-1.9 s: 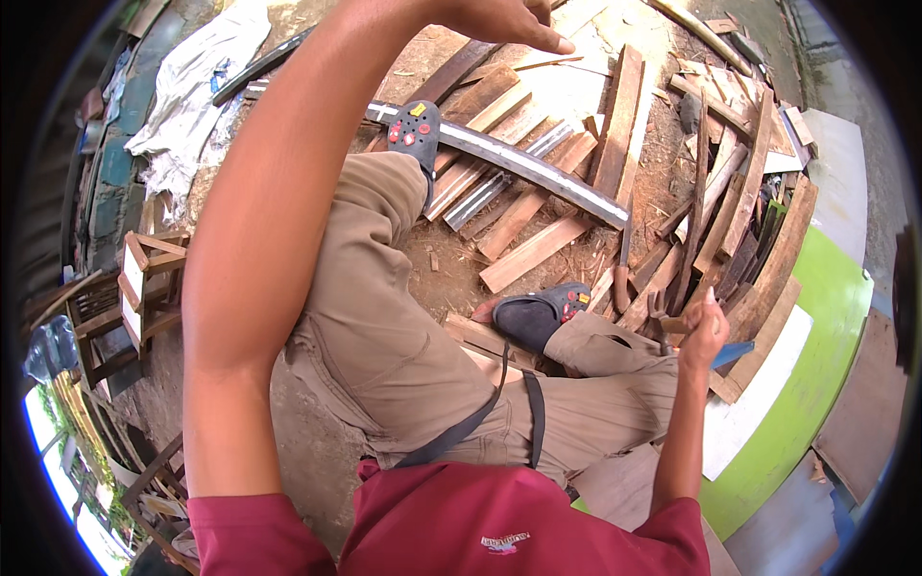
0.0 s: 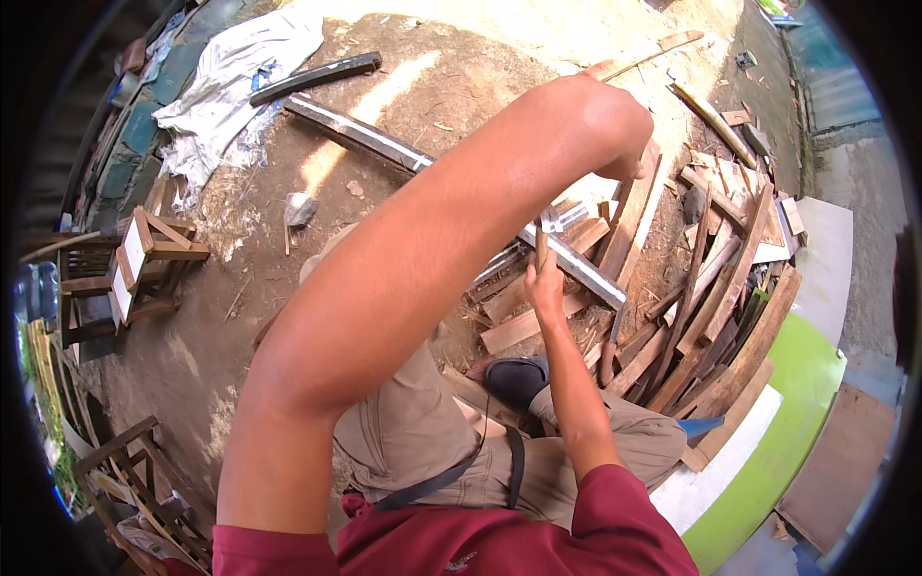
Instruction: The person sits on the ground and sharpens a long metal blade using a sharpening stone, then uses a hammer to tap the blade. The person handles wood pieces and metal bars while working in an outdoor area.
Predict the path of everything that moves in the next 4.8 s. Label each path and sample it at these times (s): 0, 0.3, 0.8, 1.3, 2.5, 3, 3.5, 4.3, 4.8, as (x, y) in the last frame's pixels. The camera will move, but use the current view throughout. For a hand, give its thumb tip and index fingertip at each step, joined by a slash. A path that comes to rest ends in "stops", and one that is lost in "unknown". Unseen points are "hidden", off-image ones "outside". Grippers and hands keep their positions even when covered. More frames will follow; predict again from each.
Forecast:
claw hammer with wooden handle: (542, 242) (537, 238) (543, 240) (538, 259) (564, 221) (554, 222) (546, 222) (541, 322) (517, 373)
long dark wooden beam with white stripe: (432, 168) (432, 168) (432, 168) (432, 168) (432, 168) (432, 168) (432, 168) (432, 168) (491, 192)
left hand: (632, 174)/(602, 145) (614, 144)/(581, 115) (638, 146)/(604, 117) (641, 150)/(620, 131) (662, 162)/(633, 141) (638, 165)/(614, 130) (604, 144)/(575, 115) (544, 193)/(530, 180) (551, 222)/(525, 217)
right hand: (532, 261)/(544, 255) (530, 263)/(541, 254) (528, 263)/(542, 252) (533, 250)/(545, 244) (548, 226)/(551, 240) (546, 231)/(553, 252) (536, 246)/(538, 235) (527, 349)/(534, 347) (509, 405)/(522, 389)

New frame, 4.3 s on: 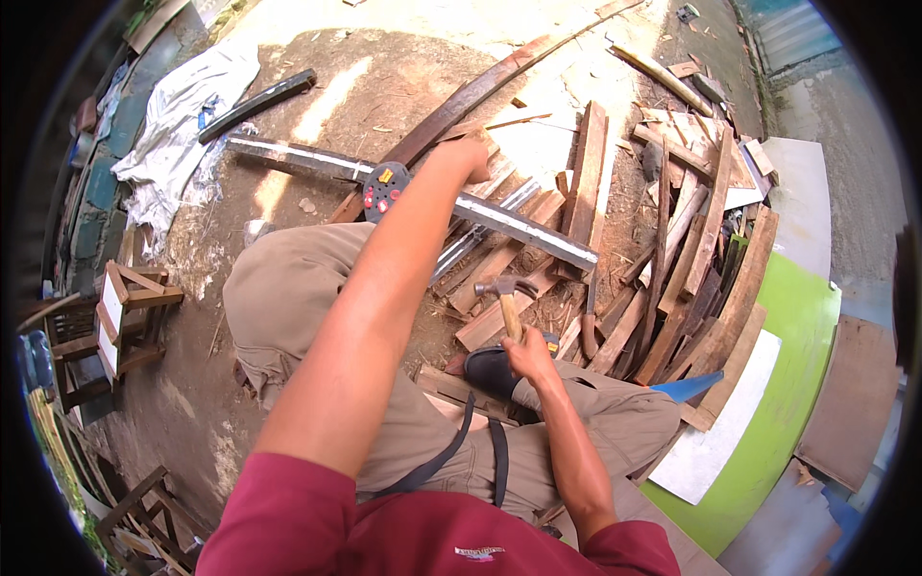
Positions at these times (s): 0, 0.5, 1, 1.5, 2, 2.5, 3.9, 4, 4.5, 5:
claw hammer with wooden handle: (510, 311) (493, 366) (483, 370) (505, 348) (500, 314) (499, 249) (442, 221) (481, 246) (615, 377) (635, 402)
left hand: (488, 180)/(473, 170) (505, 208)/(479, 209) (504, 207)/(479, 210) (508, 146)/(491, 135) (513, 170)/(483, 139) (535, 110)/(497, 93) (454, 123)/(431, 101) (462, 113)/(435, 96) (550, 229)/(539, 207) (589, 370)/(584, 355)
right hand: (500, 340)/(508, 337) (491, 400)/(501, 382) (484, 399)/(492, 377) (505, 370)/(514, 346) (491, 316)/(499, 307) (487, 216)/(491, 232) (429, 222)/(443, 226) (471, 253)/(486, 261) (677, 397)/(664, 408) (708, 433)/(689, 435)

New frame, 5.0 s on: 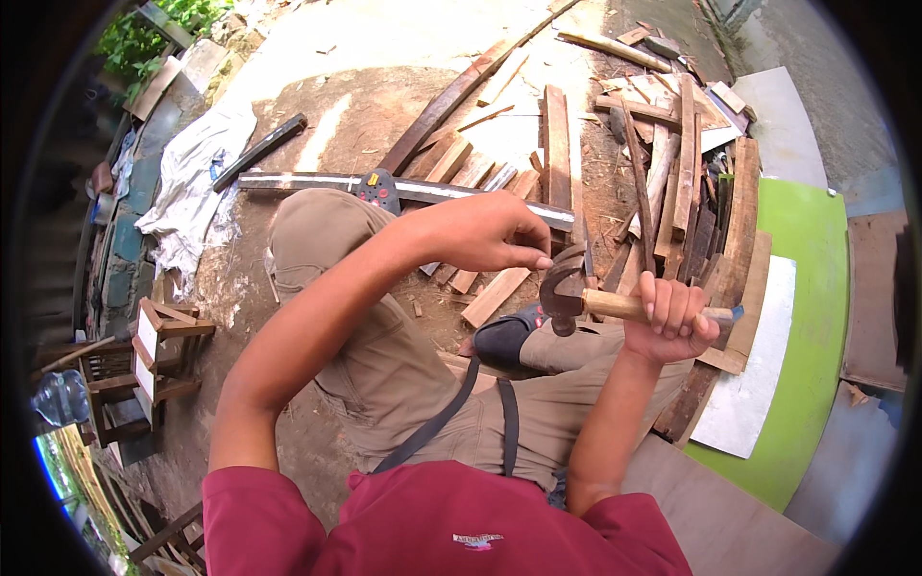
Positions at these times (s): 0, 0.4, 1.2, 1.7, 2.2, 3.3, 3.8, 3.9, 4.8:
claw hammer with wooden handle: (612, 304) (539, 300) (579, 304) (582, 305) (571, 313) (561, 288) (553, 300) (546, 306) (394, 260)
long dark wooden beam with white stripe: (413, 190) (413, 190) (402, 187) (406, 192) (406, 197) hidden (224, 98) (217, 146) (255, 245)
left hand: (544, 269)/(541, 262) (470, 205)/(465, 205) (473, 215)/(457, 202) (485, 222)/(485, 190) (478, 221)/(482, 197) unknown
right hand: (703, 319)/(686, 331) (556, 282)/(566, 300) (584, 276)/(590, 289) (594, 285)/(591, 300) (587, 295)/(587, 309) (559, 268)/(560, 286) (546, 283)/(552, 298) (536, 286)/(544, 302) (375, 183)/(361, 204)

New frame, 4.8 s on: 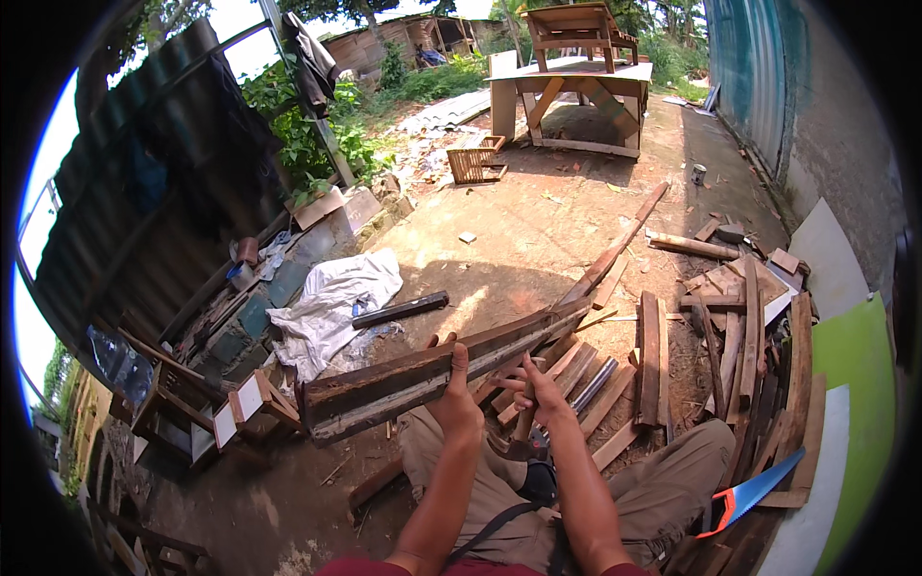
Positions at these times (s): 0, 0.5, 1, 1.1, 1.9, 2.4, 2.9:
claw hammer with wooden handle: (526, 415) (511, 415) (559, 399) (580, 396) (664, 427) (654, 431) (654, 431)
long dark wooden beam with white stripe: (468, 360) (480, 397) (533, 364) (545, 357) (580, 351) (601, 375) (601, 375)
left hand: (462, 347)/(437, 338) (464, 391)/(444, 379) (438, 383)/(448, 377) (456, 362)/(469, 363) (491, 355)/(496, 367) (512, 359)/(505, 362) (573, 310)/(563, 298)
right hand: (525, 355)/(507, 370) (518, 369)/(517, 375) (543, 362)/(553, 374) (562, 368)/(569, 374) (676, 390)/(671, 393) (672, 383)/(664, 402) (673, 389)/(663, 409)

